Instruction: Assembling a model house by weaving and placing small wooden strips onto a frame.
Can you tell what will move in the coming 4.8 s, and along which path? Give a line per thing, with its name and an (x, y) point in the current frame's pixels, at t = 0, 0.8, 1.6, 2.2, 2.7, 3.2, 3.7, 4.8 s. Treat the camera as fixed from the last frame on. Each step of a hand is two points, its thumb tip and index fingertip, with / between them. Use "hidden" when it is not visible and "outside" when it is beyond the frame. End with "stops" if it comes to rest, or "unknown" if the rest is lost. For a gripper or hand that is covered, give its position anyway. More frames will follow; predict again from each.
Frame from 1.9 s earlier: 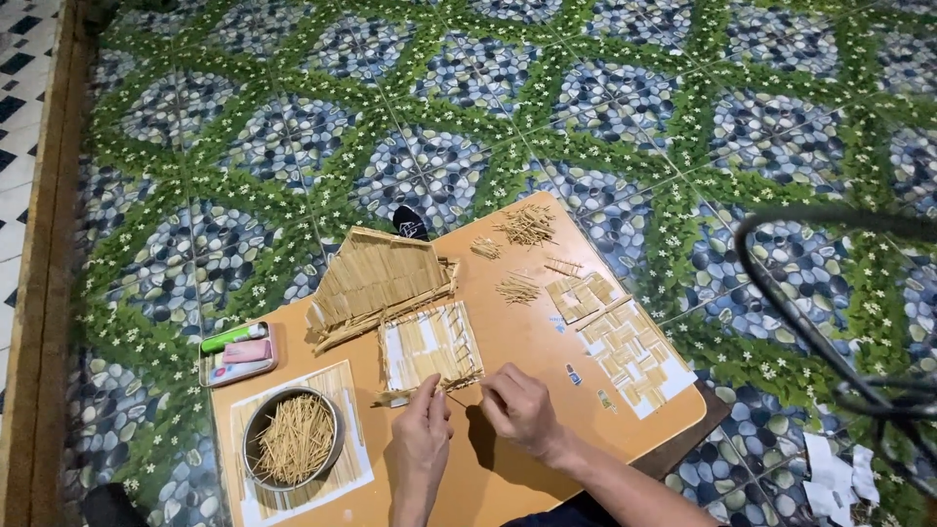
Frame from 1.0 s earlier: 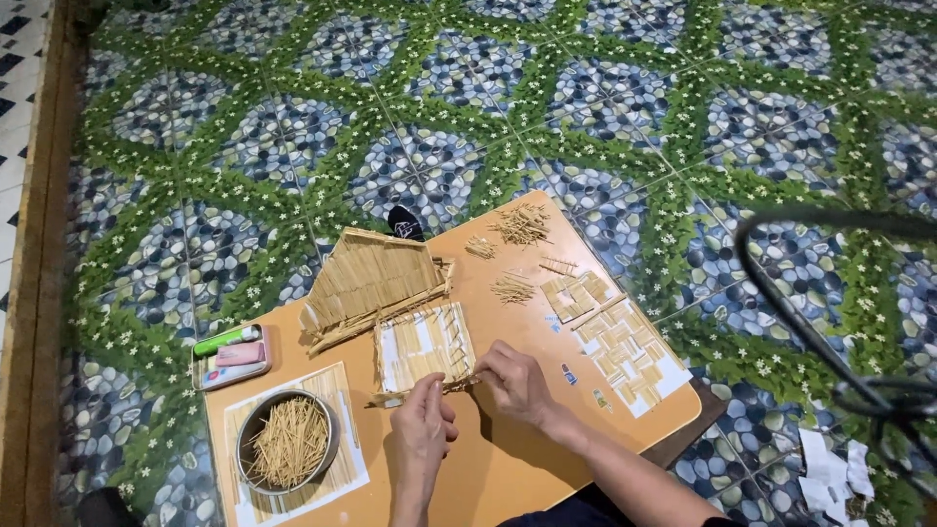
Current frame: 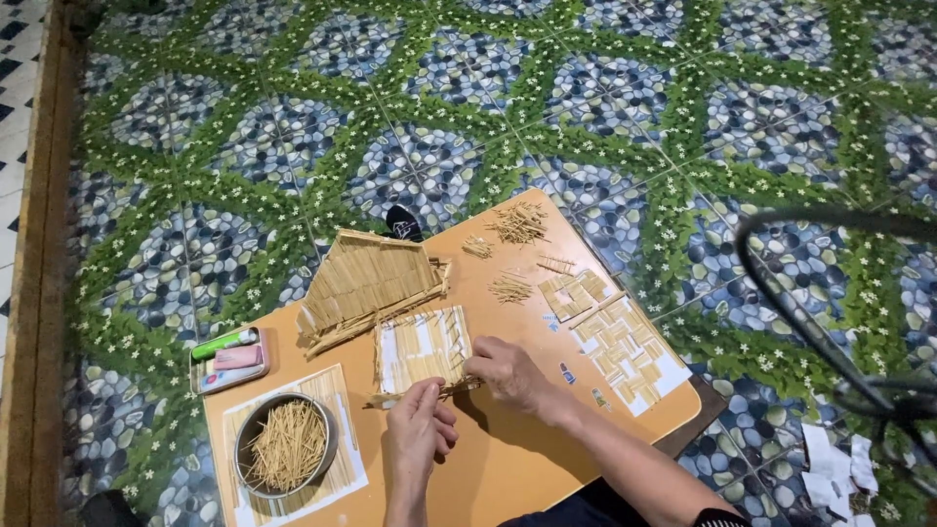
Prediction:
left hand: (431, 388)/(447, 384) (438, 404)/(430, 384) (443, 419)/(430, 394) (446, 415)/(437, 389) (444, 419)/(438, 387) (444, 424)/(436, 387) (360, 454)/(363, 446) (261, 480)/(256, 471)
right hand: (477, 368)/(474, 374) (470, 381)/(469, 377) (470, 381)/(473, 382) (469, 382)/(472, 383) (467, 384)/(472, 386) (465, 386)/(470, 386) (460, 394)/(461, 394) (459, 396)/(462, 395)

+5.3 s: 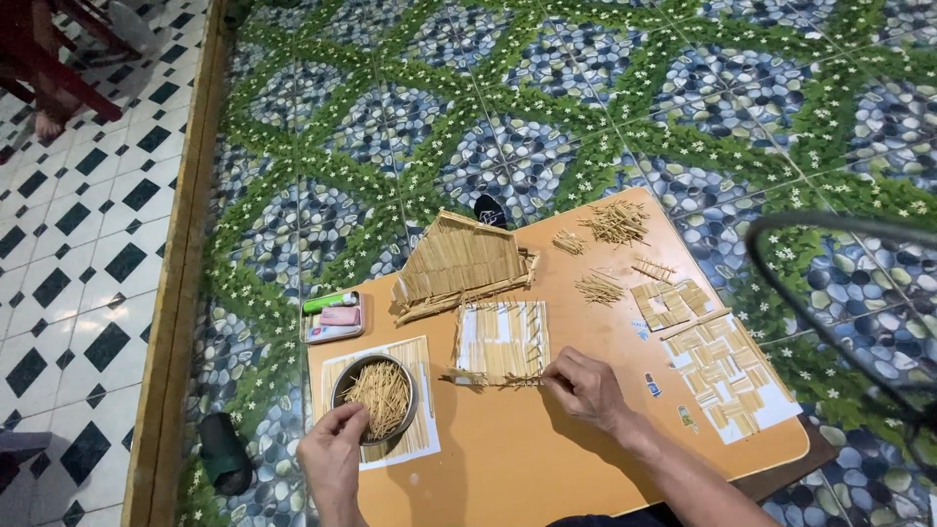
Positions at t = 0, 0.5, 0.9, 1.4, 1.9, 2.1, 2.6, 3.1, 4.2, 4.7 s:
square woven stick frame on white backing: (501, 343) (507, 341) (515, 338) stops
thin wooden stick: (365, 408) (376, 400) (492, 396) (545, 404) (546, 393) (542, 378) (546, 376) (543, 378) (554, 373) (555, 370)
left hand: (363, 417)/(360, 407) (388, 417)/(388, 405) (492, 414)/(495, 406) (537, 410)/(540, 404) (529, 401)/(530, 390) (524, 397)/(516, 370) (532, 394)/(526, 366) (534, 393)/(526, 373) (550, 381)/(544, 368) (548, 380)/(544, 368)
right hand: (547, 381)/(550, 381) (550, 381)/(553, 381) (561, 376)/(565, 376) (558, 403)/(556, 402) (563, 389)/(561, 389) (571, 386)/(564, 384) (570, 389)/(564, 384) (567, 381)/(563, 379) (567, 374)/(571, 370) (571, 366)/(569, 366)

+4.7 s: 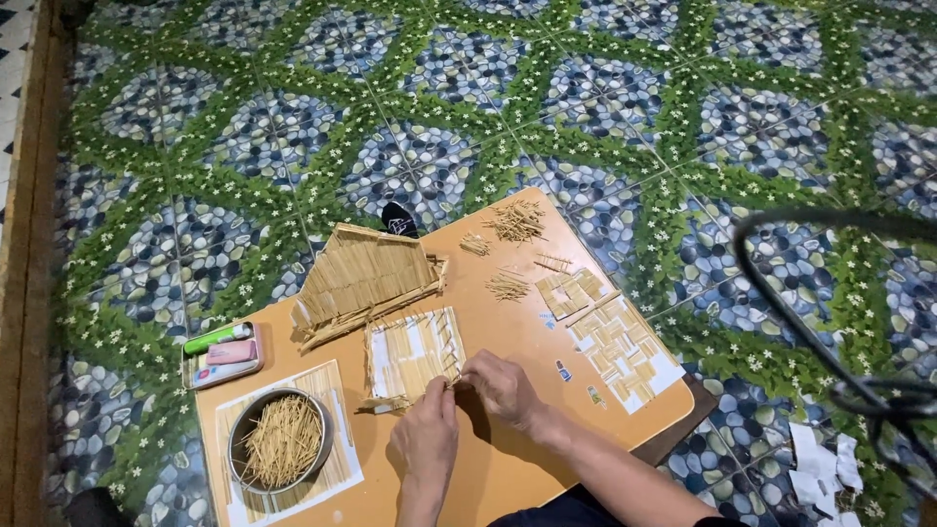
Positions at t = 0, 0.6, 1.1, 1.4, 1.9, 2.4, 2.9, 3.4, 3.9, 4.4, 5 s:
left hand: (446, 393)/(441, 381) (445, 393)/(440, 381) (445, 392)/(439, 381) (445, 392)/(438, 381) (444, 392)/(438, 381) (444, 391)/(438, 383) (443, 412)/(437, 381) (446, 409)/(437, 385) (447, 410)/(435, 383) (444, 417)/(432, 381) (444, 420)/(429, 386)

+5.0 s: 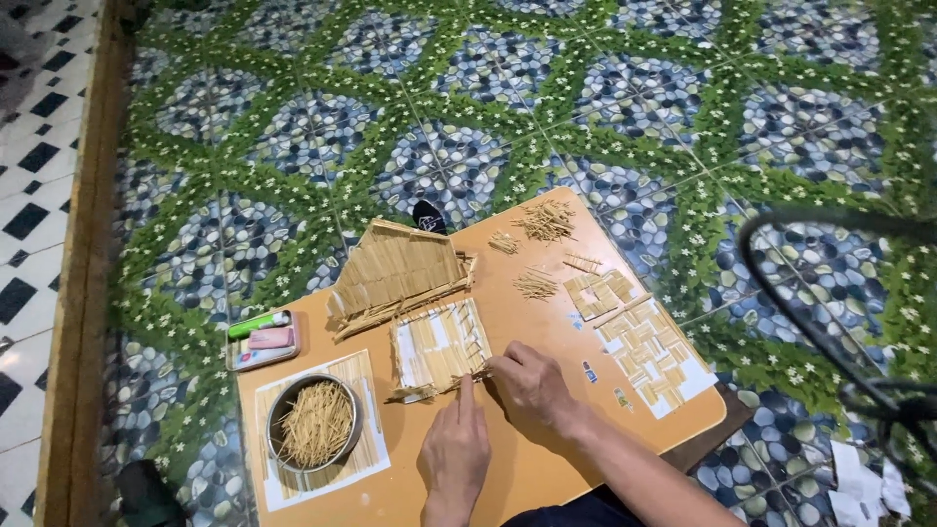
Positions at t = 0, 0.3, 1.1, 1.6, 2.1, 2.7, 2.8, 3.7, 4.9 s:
thin wooden stick: hidden hidden hidden hidden hidden hidden hidden (301, 446) (493, 434)
left hand: (477, 410)/(463, 376) (430, 430)/(432, 419) (323, 450)/(314, 456) (302, 455)/(303, 460) (277, 473)/(285, 467) (310, 452)/(304, 453) (309, 451)/(305, 454) (297, 459)/(299, 453) (483, 447)/(494, 438)
right hand: (492, 373)/(494, 373) (493, 374)/(486, 364) (492, 378)/(486, 368) (489, 376)/(484, 367) (487, 375)/(482, 367) (490, 377)/(483, 368) (490, 377)/(483, 368) (489, 376)/(484, 368) (503, 429)/(508, 430)

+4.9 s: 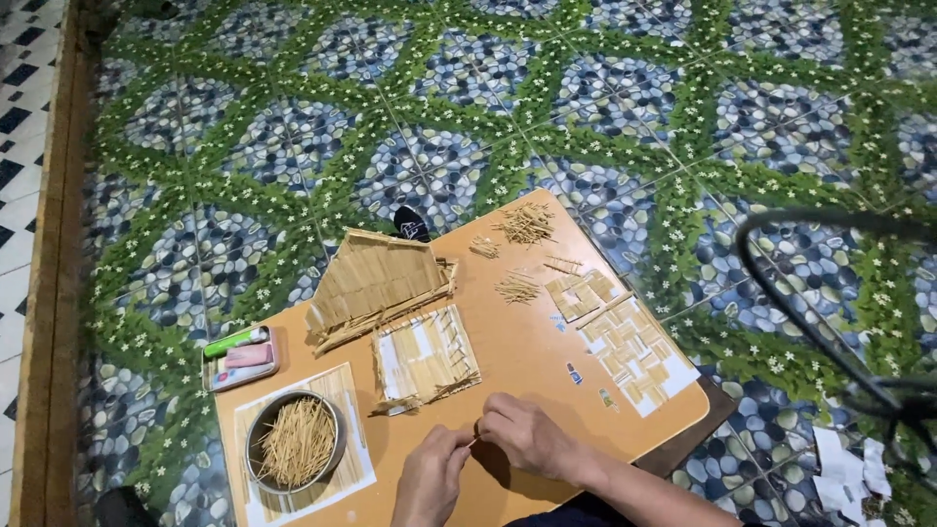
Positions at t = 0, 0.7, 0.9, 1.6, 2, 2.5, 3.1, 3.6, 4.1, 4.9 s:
thin wooden stick: (471, 438) (475, 430) (476, 426) (483, 415) (486, 396) (485, 391) (490, 398) (491, 403) (493, 405) hidden
left hand: (463, 452)/(473, 442) (456, 446)/(465, 447) (461, 447)/(470, 444) (462, 444)/(469, 442) (459, 430)/(459, 417) (439, 401)/(444, 382) (439, 394)/(448, 385) (441, 393)/(450, 383) (438, 408)/(436, 389) (453, 396)/(454, 391)
right hand: (481, 432)/(486, 433) (489, 427)/(482, 420) (485, 430)/(482, 427) (489, 418)/(490, 411) (488, 416)/(487, 418) (489, 391)/(491, 395) (487, 380)/(482, 378) (489, 369)/(483, 370) (476, 359)/(472, 365) (473, 369)/(454, 365)

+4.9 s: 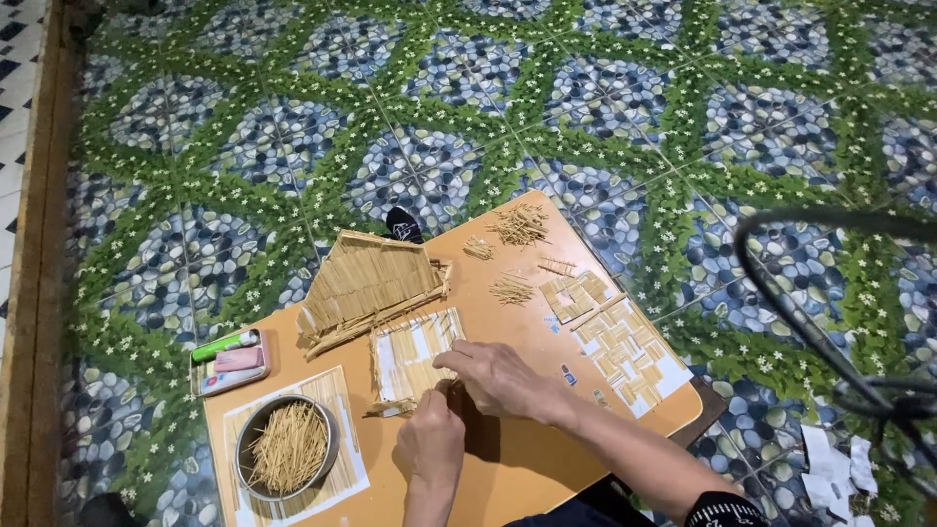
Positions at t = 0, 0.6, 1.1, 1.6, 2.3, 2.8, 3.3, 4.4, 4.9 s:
left hand: (440, 397)/(441, 392) (446, 393)/(443, 387) (453, 388)/(443, 382) (448, 413)/(444, 392) (436, 410)/(420, 390) (434, 408)/(420, 381) (432, 401)/(429, 385) (434, 420)/(410, 388) (447, 429)/(450, 425)
right hand: (461, 369)/(443, 365) (473, 374)/(450, 348) (476, 381)/(458, 349) (472, 381)/(461, 356) (470, 383)/(460, 361) (469, 383)/(460, 363) (467, 382)/(458, 361) (500, 420)/(502, 417) (475, 432)/(479, 429)

